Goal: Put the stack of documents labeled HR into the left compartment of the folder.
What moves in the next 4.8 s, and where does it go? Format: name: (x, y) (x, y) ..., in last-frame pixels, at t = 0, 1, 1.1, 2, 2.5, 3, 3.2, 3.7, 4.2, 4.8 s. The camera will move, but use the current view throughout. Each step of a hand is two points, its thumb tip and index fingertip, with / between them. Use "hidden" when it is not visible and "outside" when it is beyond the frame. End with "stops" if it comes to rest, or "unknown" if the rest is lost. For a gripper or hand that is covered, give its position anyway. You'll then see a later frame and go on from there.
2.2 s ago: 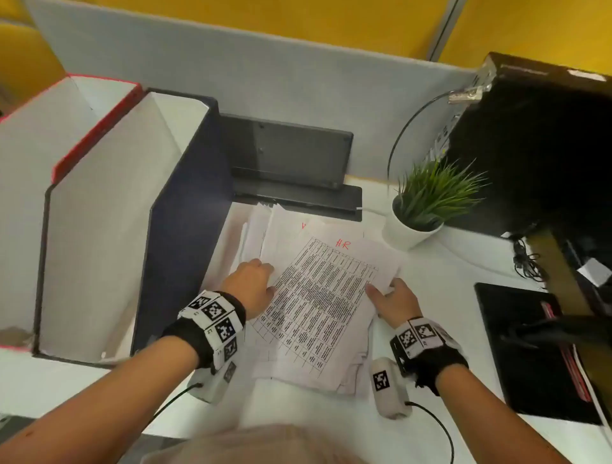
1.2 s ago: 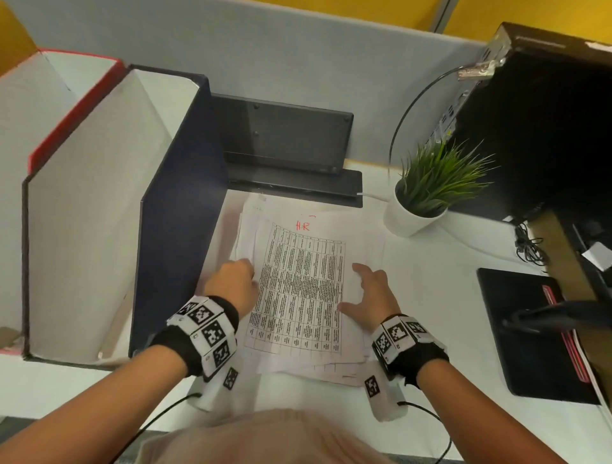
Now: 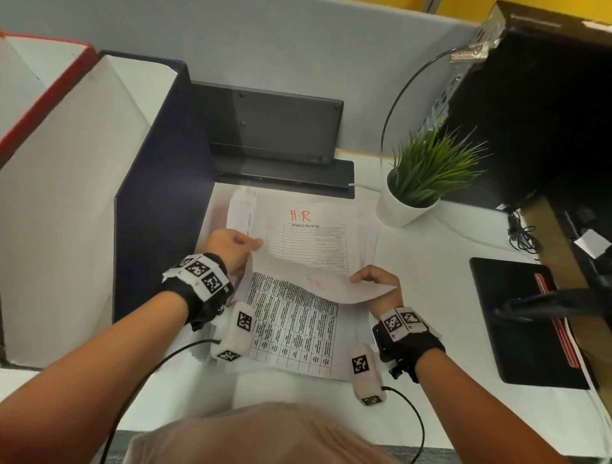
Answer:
stack of papers labeled HR: (298, 301) (302, 306) (302, 306) (303, 305) (305, 309) (304, 306) (303, 304) (304, 314) (303, 311) (302, 309)
left hand: (262, 240)/(257, 246) (248, 245)/(241, 240) (260, 245)/(244, 249) (245, 259)/(267, 258) (244, 242)/(231, 246) (243, 229)/(262, 221) (253, 236)/(266, 227) (257, 233)/(243, 244) (248, 241)/(239, 250) (254, 235)/(268, 240)
right hand: (357, 286)/(353, 281) (360, 295)/(359, 294) (360, 291)/(358, 288) (349, 283)/(357, 275) (359, 287)/(360, 285) (366, 293)/(371, 294) (356, 282)/(363, 272) (362, 288)/(366, 290) (358, 284)/(361, 286) (343, 286)/(361, 256)

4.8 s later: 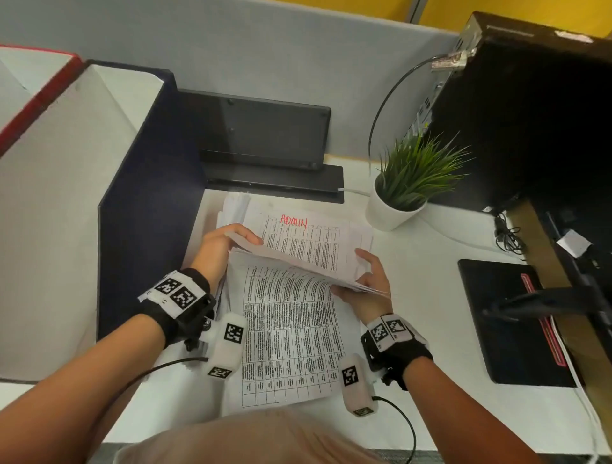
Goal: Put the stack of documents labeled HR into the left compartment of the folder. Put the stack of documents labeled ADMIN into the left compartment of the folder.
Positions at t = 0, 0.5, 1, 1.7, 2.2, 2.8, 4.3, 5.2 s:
stack of papers labeled HR: (292, 314) (303, 265) (303, 220) (271, 155) outside outside hidden hidden
stack of papers labeled ADMIN: (304, 239) (304, 239) (304, 239) (304, 239) (304, 239) (304, 239) (304, 239) (297, 292)
left hand: (242, 240)/(256, 245) (262, 238)/(260, 221) (262, 201)/(258, 185) (222, 177)/(215, 156) outside outside (250, 253)/(231, 261) (242, 242)/(259, 241)
right hand: (332, 290)/(350, 260) (352, 234)/(359, 219) (346, 202)/(360, 183) (313, 198)/(333, 169) (313, 274)/(337, 250) (317, 300)/(355, 268) (316, 305)/(339, 268) (328, 277)/(350, 261)

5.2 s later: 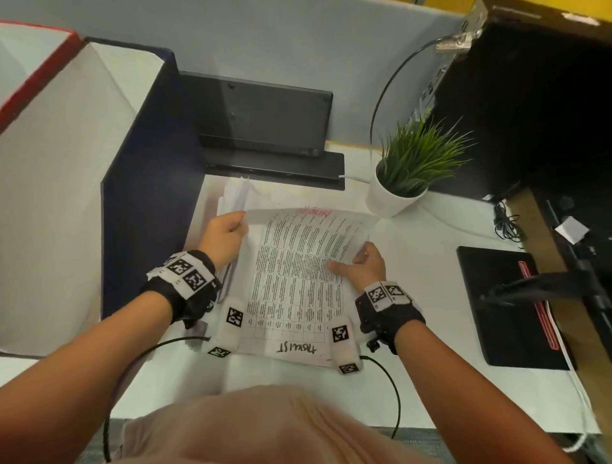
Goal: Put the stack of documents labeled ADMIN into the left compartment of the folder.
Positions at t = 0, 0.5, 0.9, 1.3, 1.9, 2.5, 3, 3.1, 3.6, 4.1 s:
stack of papers labeled ADMIN: (298, 276) (299, 284) (298, 284) (295, 282) (296, 292) (297, 284) (296, 288) stops
left hand: (244, 225)/(260, 225) (255, 238)/(238, 243) (239, 236)/(236, 239) (235, 222)/(249, 208) (244, 220)/(239, 233) (247, 219)/(255, 218) (235, 217)/(249, 221) (236, 224)/(242, 227) (250, 236)/(236, 247) (245, 226)/(254, 222)
right hand: (328, 262)/(350, 246) (354, 275)/(356, 272) (350, 280)/(351, 272) (345, 272)/(350, 273) (344, 275)/(342, 267) (353, 276)/(356, 274) (348, 276)/(350, 276) (350, 278)/(358, 277) (347, 274)/(351, 270) (353, 274)/(355, 272)

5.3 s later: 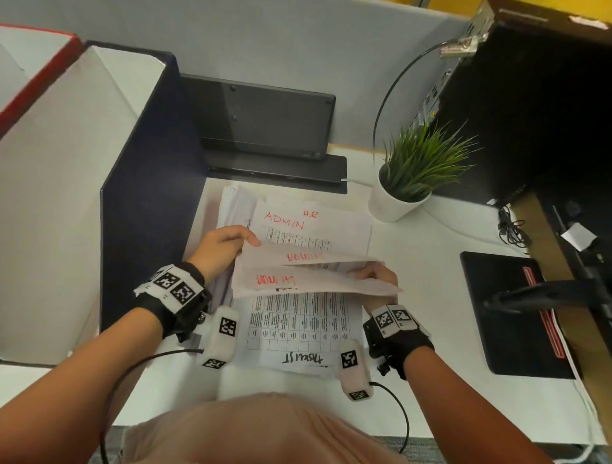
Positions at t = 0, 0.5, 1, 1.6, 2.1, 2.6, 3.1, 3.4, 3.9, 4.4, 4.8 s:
stack of papers labeled ADMIN: (301, 298) (302, 299) (301, 304) (303, 297) (302, 305) (306, 298) (306, 295) (304, 301) (305, 302) (307, 291) (313, 255)
left hand: (243, 240)/(257, 245) (243, 227)/(256, 227) (253, 237)/(248, 241) (248, 235)/(258, 240) (268, 243)/(260, 234) (254, 241)/(267, 243) (257, 238)/(265, 243) (256, 223)/(253, 237) (265, 239)/(261, 246) (258, 233)/(267, 235) (283, 234)/(277, 213)
right hand: (357, 276)/(358, 274) (350, 282)/(354, 279) (354, 282)/(355, 274) (345, 278)/(354, 261) (353, 289)/(356, 283) (360, 273)/(360, 270) (343, 272)/(351, 262) (351, 279)/(358, 282) (352, 278)/(356, 275) (344, 264)/(354, 264) (366, 227)/(365, 225)

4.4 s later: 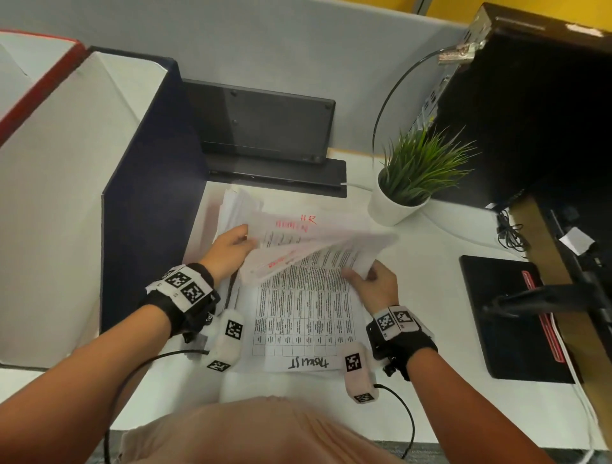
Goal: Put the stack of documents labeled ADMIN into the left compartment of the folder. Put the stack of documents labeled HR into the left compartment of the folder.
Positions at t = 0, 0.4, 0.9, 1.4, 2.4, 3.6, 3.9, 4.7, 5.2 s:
stack of papers labeled ADMIN: (306, 295) (312, 258) (319, 211) (293, 193) (76, 180) (76, 290) stops
stack of papers labeled HR: hidden (286, 304) (286, 304) (286, 304) (286, 304) (286, 304) (286, 304) (279, 286) (284, 298)
left hand: (258, 237)/(266, 239) (282, 238)/(277, 216) (274, 214)/(270, 200) (269, 221)/(264, 209) (40, 202)/outside (246, 201)/(252, 188) (254, 252)/(237, 260) (223, 245)/(243, 234) (237, 222)/(242, 232)
right hand: (344, 267)/(354, 268) (365, 231)/(365, 229) (352, 212)/(367, 191) (325, 224)/(336, 209) (331, 297)/(357, 265) (322, 296)/(351, 264) (318, 299)/(338, 263) (318, 280)/(355, 238) (350, 285)/(345, 280)

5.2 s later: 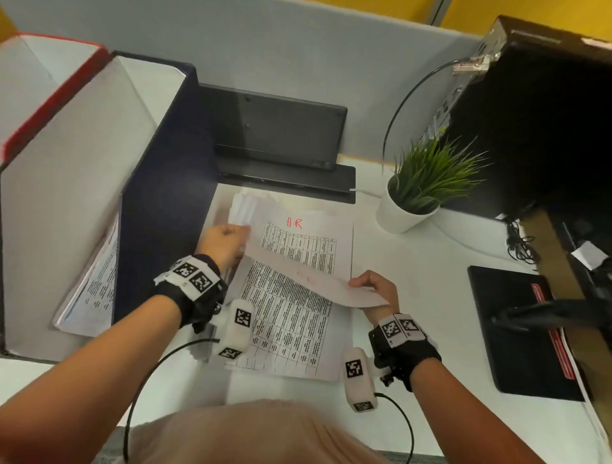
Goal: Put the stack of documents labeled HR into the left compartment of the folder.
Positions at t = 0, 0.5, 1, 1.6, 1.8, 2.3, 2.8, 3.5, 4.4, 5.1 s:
stack of papers labeled HR: (292, 301) (298, 296) (293, 303) (295, 316) (294, 317) (296, 299) (295, 313) (296, 313) (298, 303) (304, 313)
left hand: (247, 225)/(251, 235) (252, 242)/(258, 231) (244, 234)/(259, 239) (255, 248)/(243, 254) (247, 241)/(240, 254) (240, 234)/(251, 235) (239, 241)/(233, 249) (265, 253)/(244, 256) (252, 240)/(262, 246) (271, 259)/(273, 247)
right hand: (356, 292)/(352, 286) (342, 283)/(353, 280) (338, 287)/(348, 281) (352, 294)/(356, 290) (351, 291)/(356, 288) (344, 283)/(363, 268) (359, 297)/(366, 298) (354, 294)/(361, 295) (344, 281)/(354, 271) (366, 290)/(368, 287)

